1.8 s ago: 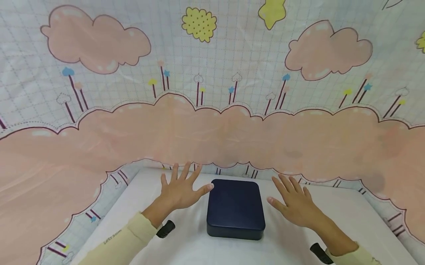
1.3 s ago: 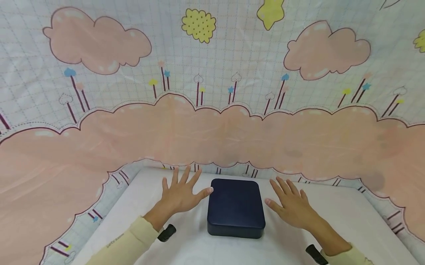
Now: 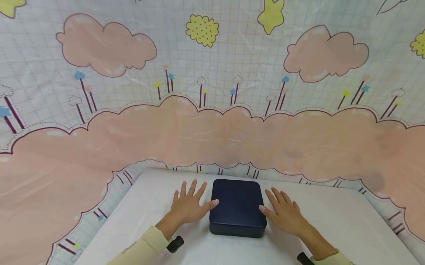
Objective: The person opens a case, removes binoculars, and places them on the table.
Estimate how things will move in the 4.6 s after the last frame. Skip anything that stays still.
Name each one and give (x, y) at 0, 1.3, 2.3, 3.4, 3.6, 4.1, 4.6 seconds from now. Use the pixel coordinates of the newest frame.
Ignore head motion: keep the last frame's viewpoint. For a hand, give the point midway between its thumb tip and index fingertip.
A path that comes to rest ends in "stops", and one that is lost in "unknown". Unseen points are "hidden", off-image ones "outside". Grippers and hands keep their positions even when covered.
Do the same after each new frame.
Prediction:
dark blue square lid: (238, 202) (238, 202) (237, 202) (240, 200) (239, 199) (234, 197) (227, 197)
right hand: (258, 197) (256, 202) (257, 205) (259, 202) (259, 202) (255, 200) (249, 200)

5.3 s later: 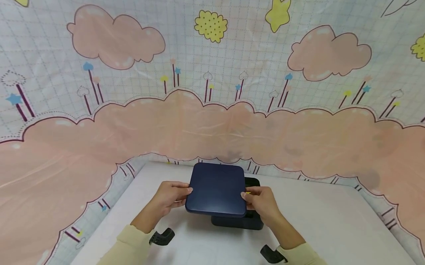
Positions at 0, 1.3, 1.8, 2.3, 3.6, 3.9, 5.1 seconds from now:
dark blue square lid: (217, 189) (186, 190) (178, 191) (174, 192) (166, 198) (164, 199) (161, 206)
left hand: (188, 189) (157, 190) (149, 191) (145, 192) (137, 200) (136, 201) (132, 205)
right hand: (238, 192) (209, 191) (201, 192) (197, 195) (187, 203) (185, 203) (181, 210)

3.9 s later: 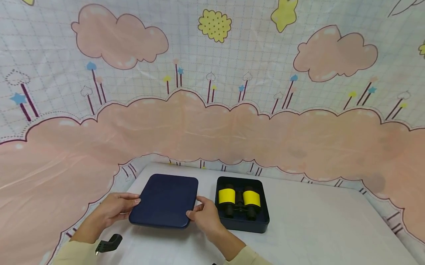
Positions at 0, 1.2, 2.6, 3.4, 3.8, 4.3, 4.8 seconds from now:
dark blue square lid: (166, 200) (163, 206) (163, 213) stops
left hand: (138, 201) (134, 206) (135, 209) (168, 197) (187, 192) (207, 191) (214, 197)
right hand: (187, 204) (183, 211) (181, 217) (199, 199) (214, 192) (229, 192) (231, 196)

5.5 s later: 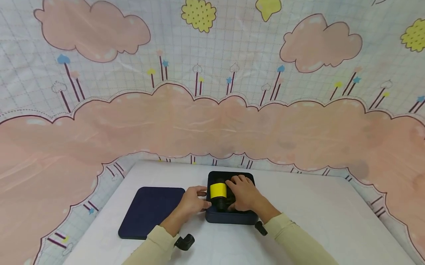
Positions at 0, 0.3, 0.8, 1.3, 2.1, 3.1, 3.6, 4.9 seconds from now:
yellow and black binoculars: (230, 194) (230, 194) (230, 193) (231, 193) (231, 191) (237, 187) (242, 187) (266, 189)
right hand: (222, 195) (223, 196) (223, 196) (223, 196) (224, 193) (228, 187) (234, 188) (258, 189)

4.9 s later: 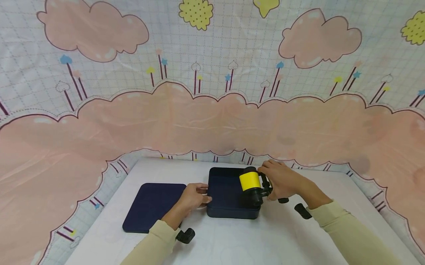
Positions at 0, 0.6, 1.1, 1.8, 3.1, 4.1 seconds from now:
yellow and black binoculars: (264, 185) (279, 185) (287, 185) (293, 188) (292, 189) (289, 191)
right hand: (257, 185) (271, 186) (280, 187) (285, 189) (285, 191) (283, 191)

